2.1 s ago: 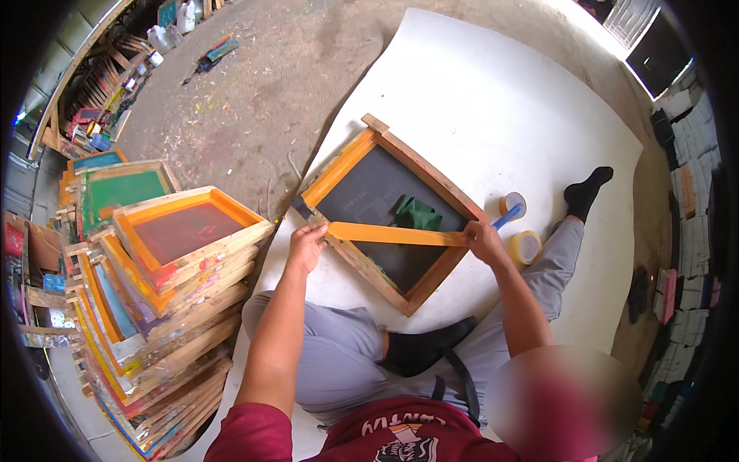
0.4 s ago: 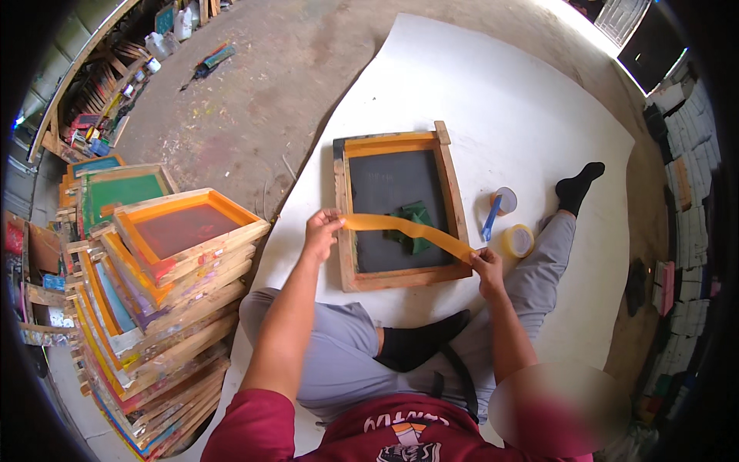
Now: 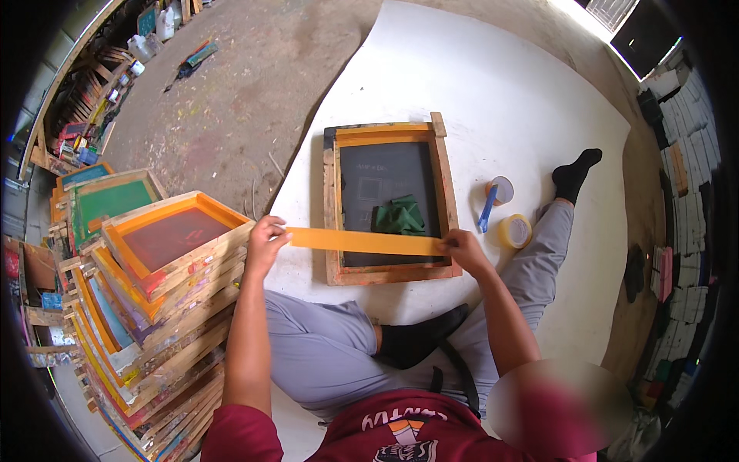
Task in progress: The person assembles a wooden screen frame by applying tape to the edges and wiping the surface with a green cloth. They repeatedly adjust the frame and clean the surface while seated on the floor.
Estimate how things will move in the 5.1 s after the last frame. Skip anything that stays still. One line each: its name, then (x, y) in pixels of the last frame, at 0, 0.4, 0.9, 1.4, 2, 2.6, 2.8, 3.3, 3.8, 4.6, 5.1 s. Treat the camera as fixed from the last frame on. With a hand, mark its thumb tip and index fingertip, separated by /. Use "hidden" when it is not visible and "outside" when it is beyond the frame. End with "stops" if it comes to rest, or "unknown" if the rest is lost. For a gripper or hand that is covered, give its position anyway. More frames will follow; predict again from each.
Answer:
long orange tape strip: (365, 241) (346, 223) (410, 262) (408, 260) (406, 259) (405, 259) (406, 260) (408, 254) (405, 253) (399, 258) (399, 260)
left hand: (291, 235)/(285, 223) (276, 244)/(268, 235) (342, 264)/(337, 258) (338, 264)/(333, 259) (338, 258)/(332, 255) (340, 262)/(334, 259) (339, 261)/(334, 259) (340, 259)/(334, 257) (336, 257)/(329, 253) (335, 260)/(331, 257) (336, 264)/(335, 261)
right hand: (441, 247)/(445, 244) (424, 201)/(426, 202) (478, 254)/(482, 254) (474, 252)/(478, 247) (470, 253)/(473, 254) (469, 252)/(471, 246) (475, 245)/(476, 246) (479, 238)/(479, 241) (482, 239)/(477, 236) (465, 247)/(469, 248) (462, 252)/(465, 245)

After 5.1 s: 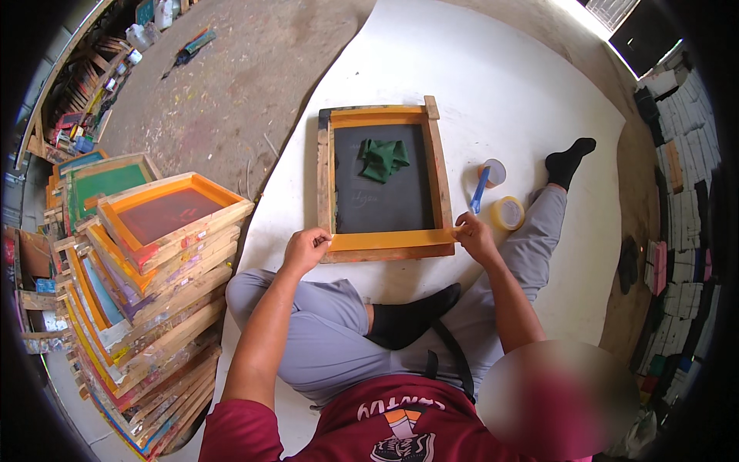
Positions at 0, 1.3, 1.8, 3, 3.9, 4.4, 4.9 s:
long orange tape strip: (391, 239) (395, 230) (391, 227) (388, 220) (384, 222) (379, 239) (393, 238)
left hand: (329, 242)/(328, 239) (327, 246)/(327, 246) (333, 246)/(332, 246) (340, 248)/(339, 248) (342, 250)/(340, 249) (338, 242)/(337, 239) (379, 259)/(374, 245)
right hand: (455, 233)/(458, 226) (451, 238)/(440, 240) (446, 242)/(445, 243) (444, 241)/(444, 242) (441, 244)/(440, 243) (443, 239)/(435, 231) (453, 214)/(462, 212)

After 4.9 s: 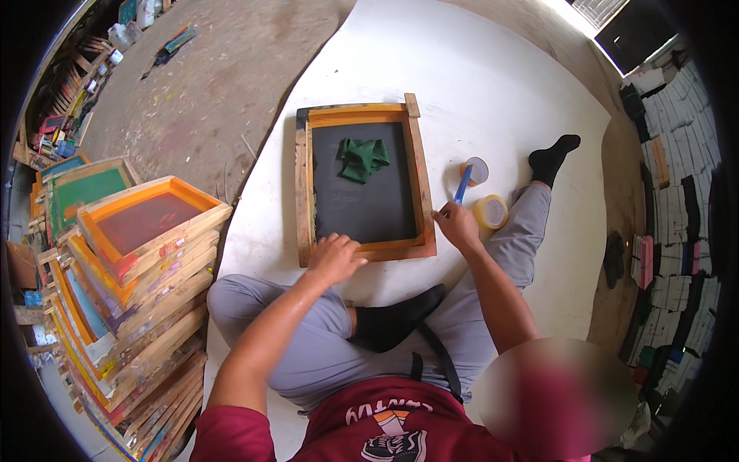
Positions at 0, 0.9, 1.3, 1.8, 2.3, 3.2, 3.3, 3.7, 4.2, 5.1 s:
long orange tape strip: (372, 247) (365, 233) stops
blue utility knife: (463, 185) (456, 203) (435, 240) (430, 236) (429, 238) (429, 247) (430, 247) (428, 239) (428, 238) (431, 251)
left hand: (361, 261)/(356, 247) (429, 261)/(422, 237) (428, 261)/(424, 236) (423, 260)/(422, 240) (414, 260)/(420, 239) (425, 232)/(429, 216) stops
right hand: (436, 214)/(445, 211) (456, 216)/(459, 204) (436, 255)/(438, 234) (432, 259)/(435, 234) (434, 262)/(433, 236) (432, 269)/(434, 250) (434, 271)/(435, 249) (431, 266)/(432, 244) (432, 263)/(432, 239) (436, 278)/(436, 251)

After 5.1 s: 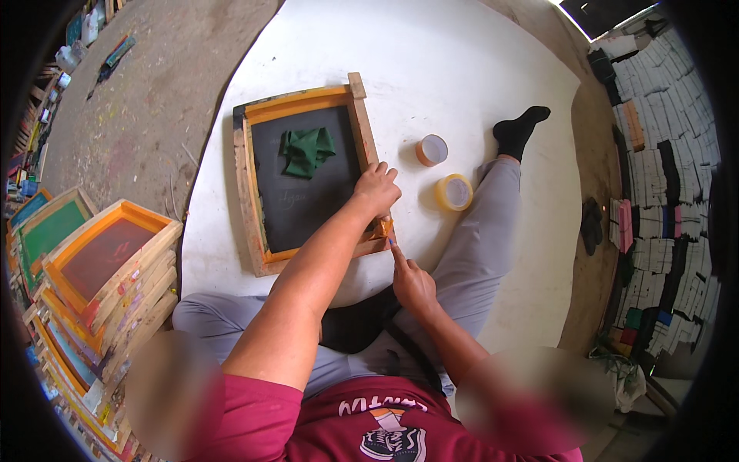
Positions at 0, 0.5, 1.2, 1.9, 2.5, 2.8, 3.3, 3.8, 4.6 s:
blue utility knife: (391, 243) (399, 210) (397, 206) (418, 203) (375, 197) (413, 188) (415, 200) stops
small orange tape scrap: hidden hidden hidden (401, 219) (354, 225) (350, 223) (320, 223) (265, 233) hidden
left hand: (384, 217)/(387, 202) (376, 233)/(372, 221) (367, 246)/(377, 231) (378, 240)/(373, 223) (352, 223)/(353, 224) (351, 222)/(353, 225) (323, 222)/(328, 225) (275, 227)/(279, 225) (183, 196)/(182, 196)
right hand: (401, 269)/(397, 241) (393, 222)/(403, 222) (391, 217)/(399, 219) (405, 211)/(402, 214) (376, 205)/(369, 211) (413, 194)/(420, 187) (335, 225)/(334, 218) (280, 226)/(281, 223) (259, 228)/(267, 219)

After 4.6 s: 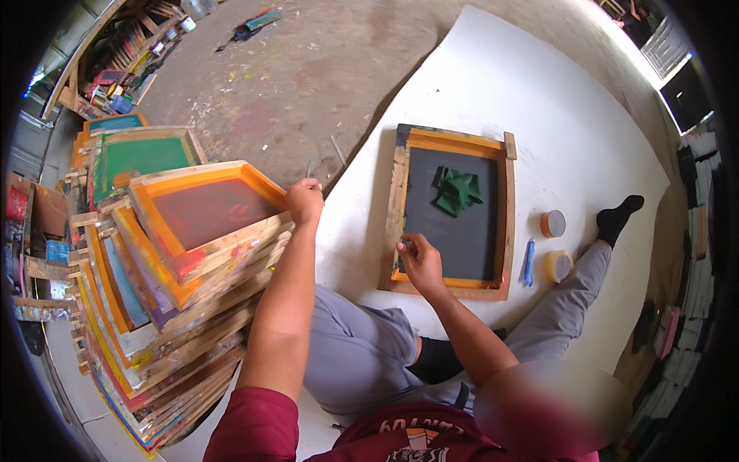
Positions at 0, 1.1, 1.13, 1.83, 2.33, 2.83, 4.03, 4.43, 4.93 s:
green cloth: (457, 191) (457, 191) (457, 191) (457, 191) (457, 191) (457, 191) (438, 238) (438, 238) (444, 240)
left hand: (316, 184)/(314, 184) (371, 233)/(367, 230) (379, 243)/(375, 239) (384, 257)/(386, 253) (383, 265)/(381, 262) (384, 259)/(377, 243) stops
right hand: (397, 244)/(404, 238) (453, 275)/(451, 269) (446, 277)/(443, 270) (397, 279)/(392, 273) (387, 280)/(390, 275) (400, 267)/(401, 259) (393, 287)/(397, 280) (392, 287)/(395, 278) (393, 286)/(401, 282)

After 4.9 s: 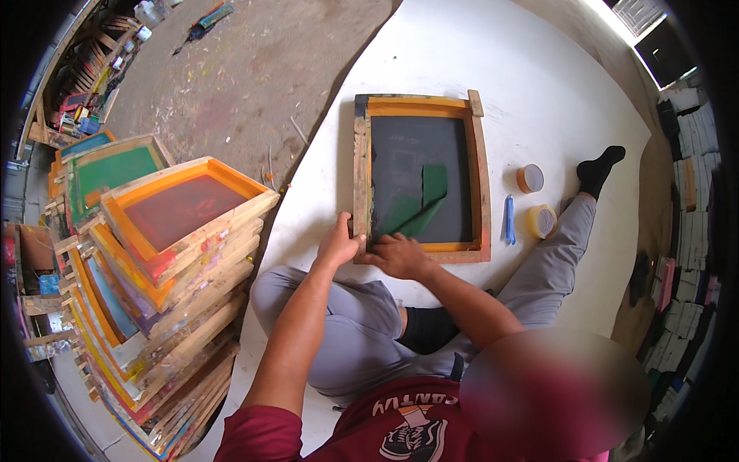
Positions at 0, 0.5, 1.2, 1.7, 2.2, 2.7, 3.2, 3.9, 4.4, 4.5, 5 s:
green cloth: (416, 207) (413, 206) (428, 202) (435, 204) (450, 197) (453, 192) stops
right hand: (370, 260)/(378, 255) (371, 249)/(369, 246) (394, 228)/(397, 224) (396, 244)/(397, 241) (461, 244)/(461, 240) (472, 235)/(471, 229) (475, 235)/(477, 231) (470, 239)/(467, 237) (467, 239)/(468, 234) (471, 239)/(471, 234) (476, 236)/(476, 232)

